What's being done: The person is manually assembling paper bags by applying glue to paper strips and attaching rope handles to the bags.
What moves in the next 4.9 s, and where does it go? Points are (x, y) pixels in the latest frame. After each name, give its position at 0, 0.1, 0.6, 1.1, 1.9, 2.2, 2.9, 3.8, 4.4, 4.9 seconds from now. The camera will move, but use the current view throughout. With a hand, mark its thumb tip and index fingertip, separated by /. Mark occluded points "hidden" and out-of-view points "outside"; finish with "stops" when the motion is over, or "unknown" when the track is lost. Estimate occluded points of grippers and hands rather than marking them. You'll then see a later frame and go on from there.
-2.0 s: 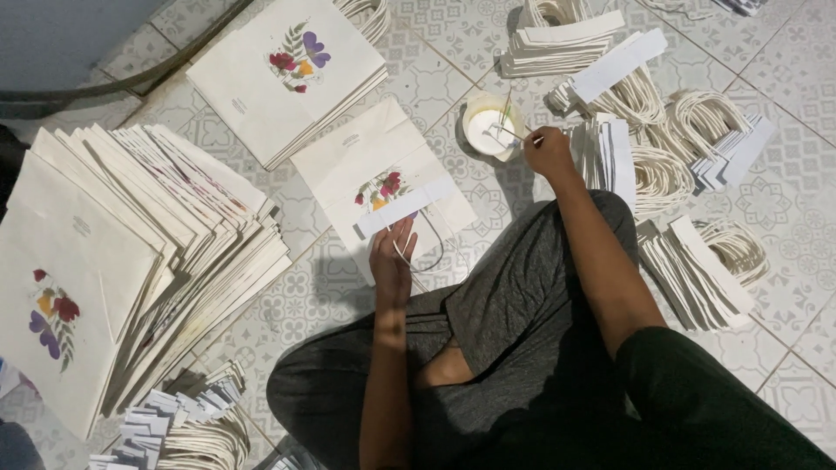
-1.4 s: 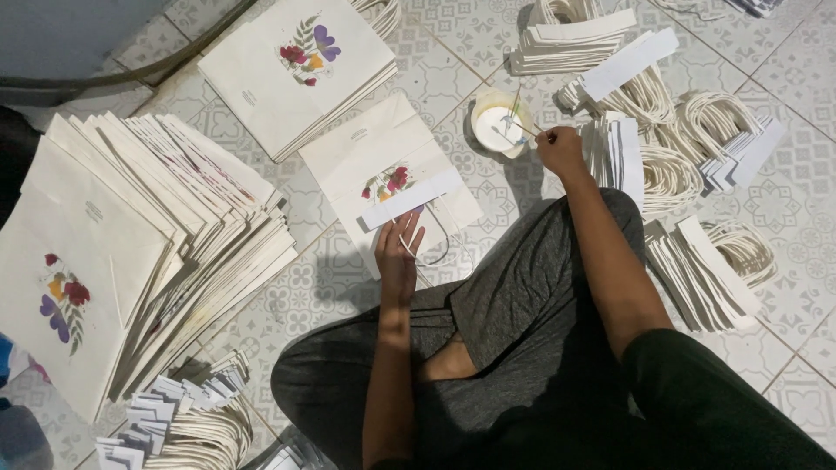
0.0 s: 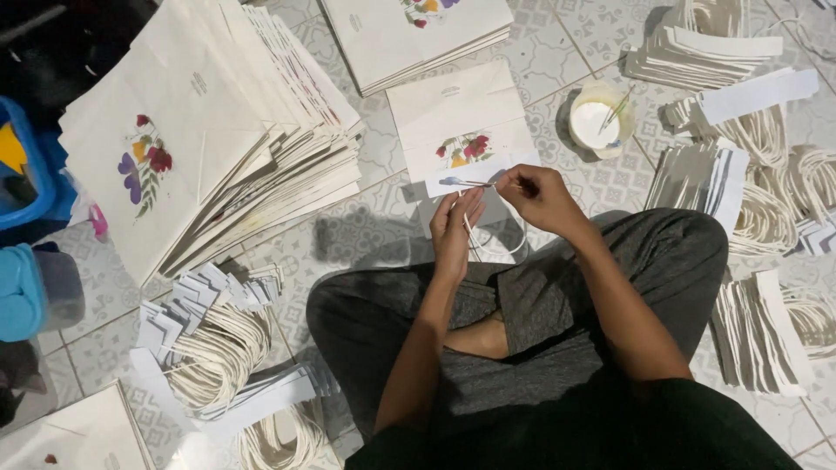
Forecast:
thin glue brush: (475, 184) (475, 185) (481, 183) (502, 181) (527, 172) (513, 180) (509, 177) (524, 168) (522, 171) (494, 185)
rope handle with white paper strip: (479, 176) (479, 178) (481, 177) (483, 176) (483, 174) (486, 175) (479, 169) (462, 170) (469, 171) (485, 176)
left hand: (463, 198)/(465, 193) (463, 198)/(466, 194) (465, 198)/(470, 195) (466, 198)/(470, 195) (463, 197)/(470, 189) (466, 194)/(473, 189) (458, 192)/(458, 188) (441, 193)/(438, 188) (448, 194)/(449, 189) (468, 194)/(473, 195)
right hand: (504, 192)/(501, 189) (501, 195)/(498, 192) (508, 190)/(505, 189) (528, 192)/(525, 190) (551, 181)/(548, 183) (533, 192)/(530, 190) (531, 188)/(527, 186) (543, 182)/(540, 180) (541, 184)/(538, 184) (508, 194)/(507, 194)

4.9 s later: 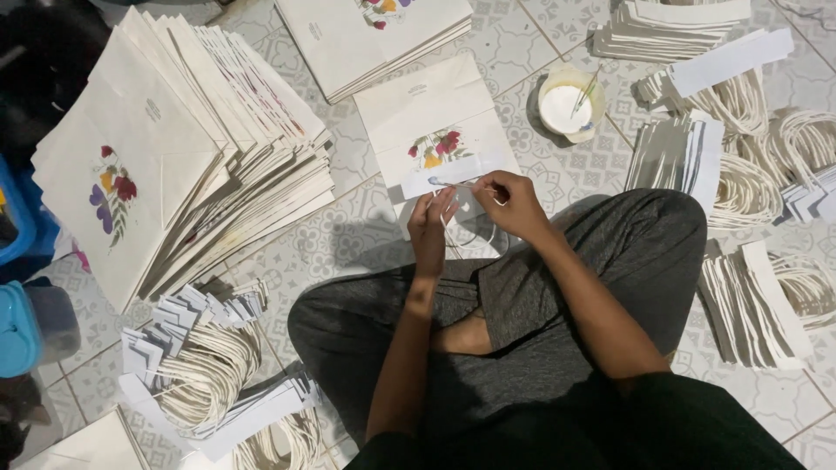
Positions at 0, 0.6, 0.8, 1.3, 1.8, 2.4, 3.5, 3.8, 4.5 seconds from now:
thin glue brush: (462, 183) (469, 180) (475, 178) (480, 176) (474, 179) (513, 161) (504, 169) (493, 174) (460, 189)
left hand: (437, 195)/(444, 195) (436, 195)/(441, 193) (441, 194)/(445, 192) (438, 193)/(442, 191) (433, 195)/(440, 198) (421, 196)/(428, 197) (420, 199)/(428, 199) (422, 201)/(428, 201) (443, 198)/(448, 194)
right hand: (478, 191)/(476, 191) (488, 186)/(488, 186) (496, 188)/(496, 187) (499, 185)/(497, 185) (493, 187)/(492, 188) (530, 173)/(530, 176) (518, 176)/(517, 180) (505, 182)/(506, 183) (477, 194)/(476, 197)

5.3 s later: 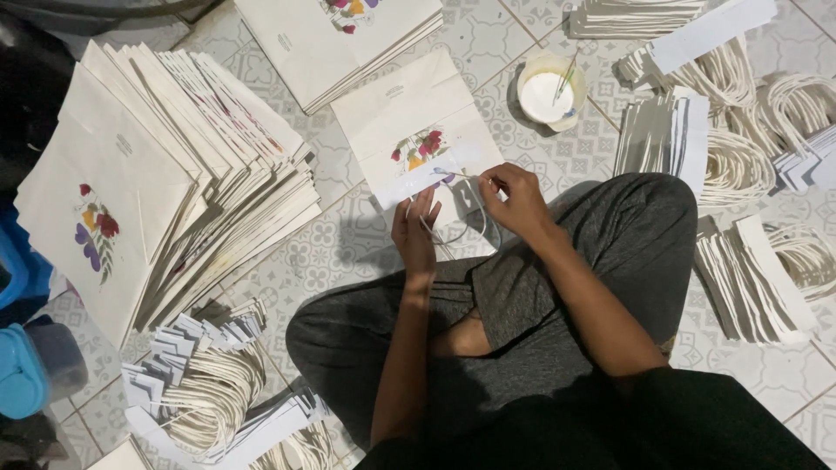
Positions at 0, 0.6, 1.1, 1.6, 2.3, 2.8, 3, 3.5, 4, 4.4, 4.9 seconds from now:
thin glue brush: (466, 175) (581, 105) (564, 123) stops
rope handle with white paper strip: (428, 176) (430, 175) (422, 166) (485, 110) (512, 97) (539, 87) (551, 79) (552, 77) (543, 86) (544, 93) (538, 95)
floral printed paper bag: (419, 146) (419, 146) (419, 146) (419, 146) (419, 157) (366, 145) (391, 155) (413, 160) (421, 152) (428, 151) (420, 141)
left hand: (414, 202)/(421, 201) (411, 199)/(414, 201) (404, 197)/(407, 191) (421, 224)/(396, 201) (378, 211)/(376, 204) (375, 210)/(368, 186) (423, 197)/(419, 164) (496, 191)/(486, 165) (437, 235)/(429, 195) (413, 244)/(410, 211) (431, 230)/(414, 206)
right hand: (483, 180)/(482, 181) (602, 117)/(595, 113) (481, 177)/(472, 173) (516, 140)/(510, 138) (543, 133)/(533, 131) (568, 124)/(558, 122) (581, 115)/(569, 114) (578, 113)/(568, 109) (570, 120)/(561, 117) (571, 125)/(562, 123) (564, 124)/(555, 122)

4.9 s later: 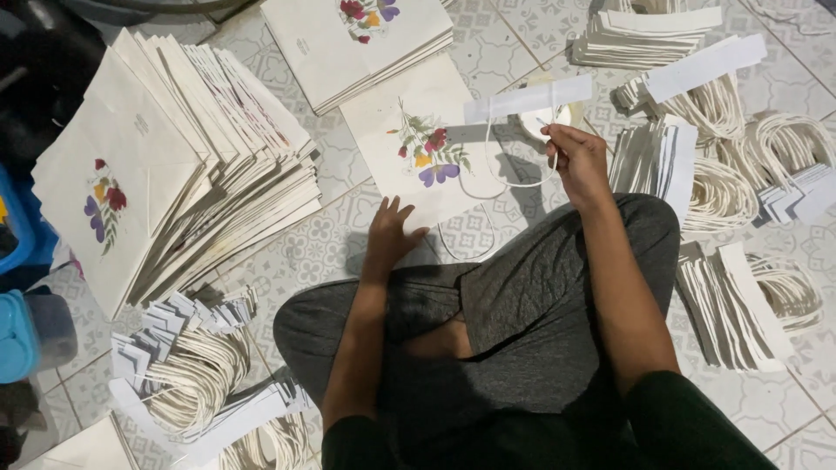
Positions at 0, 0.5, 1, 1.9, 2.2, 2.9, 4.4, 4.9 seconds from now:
rope handle with white paper strip: (529, 101) (558, 93) (497, 197) (435, 190) (441, 189) (449, 204) (455, 208) (457, 208)
left hand: (427, 230)/(412, 206) (408, 196)/(405, 198) (394, 178)/(392, 174) (400, 185)/(396, 180) (407, 191)/(404, 186) (415, 204)/(412, 201) (423, 207)/(420, 211) (424, 209)/(421, 210)
right hand: (553, 129)/(545, 126) (579, 126)/(564, 124) (516, 254)/(510, 245) (443, 223)/(442, 231) (442, 224)/(444, 230) (504, 216)/(510, 214) (490, 224)/(494, 221) (492, 224)/(497, 221)

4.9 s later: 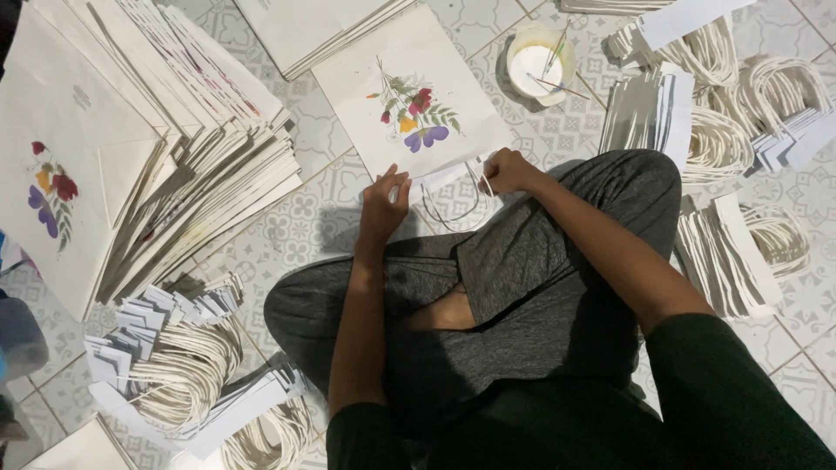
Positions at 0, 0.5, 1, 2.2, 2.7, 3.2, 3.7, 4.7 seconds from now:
rope handle with white paper strip: (447, 176) (446, 179) (452, 191) (450, 206) stops
floral printed paper bag: (411, 101) (407, 102) (413, 104) (394, 101) stops
left hand: (411, 180)/(408, 182) (413, 184)/(408, 187) (422, 203)/(416, 194) (429, 208)/(434, 186) (418, 202)/(423, 193) (418, 200)/(421, 192) (432, 189)/(429, 172) (453, 185)/(451, 162)
right hand: (481, 190)/(486, 186) (487, 175)/(489, 177) (480, 193)/(487, 188) (473, 178)/(475, 165) (436, 192)/(423, 169) (457, 172)/(452, 146) (437, 189)/(428, 165) (469, 171)/(463, 151)

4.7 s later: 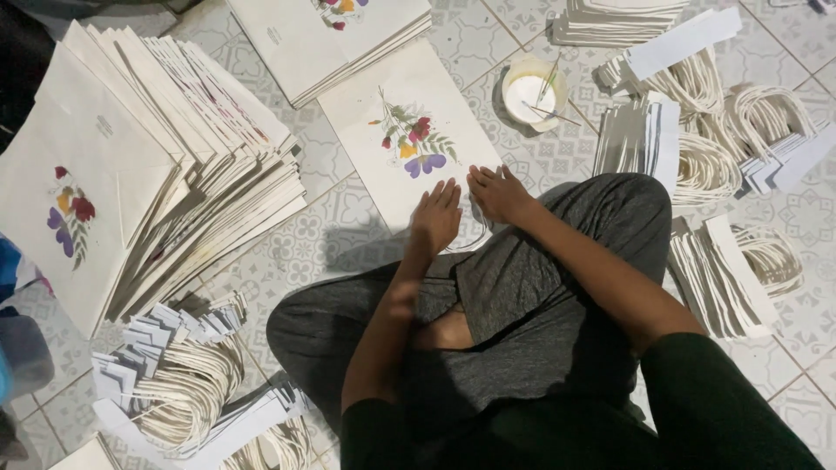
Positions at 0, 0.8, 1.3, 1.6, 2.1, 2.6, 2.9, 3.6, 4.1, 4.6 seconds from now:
rope handle with white paper strip: (472, 230) (472, 230) (472, 230) (472, 230) (472, 230) (472, 230) (472, 230) (472, 230) (434, 231) (429, 222)
floral printed paper bag: (410, 133) (410, 133) (410, 133) (410, 133) (410, 133) (410, 133) (410, 133) (410, 133) (386, 143) (392, 152)
left hand: (459, 211)/(458, 189) (461, 216)/(442, 198) (445, 224)/(423, 208) (434, 220)/(426, 199) (431, 219)/(417, 205) (435, 216)/(422, 202) (439, 212)/(422, 201) (411, 203)/(404, 201) (381, 189)/(359, 191) (357, 191)/(354, 186)
right hand: (476, 197)/(470, 178) (485, 197)/(474, 171) (460, 206)/(446, 174) (451, 225)/(429, 198) (458, 221)/(443, 192) (452, 221)/(438, 196) (466, 201)/(452, 186) (461, 174)/(463, 160) (468, 154)/(475, 148) (518, 111)/(513, 113)

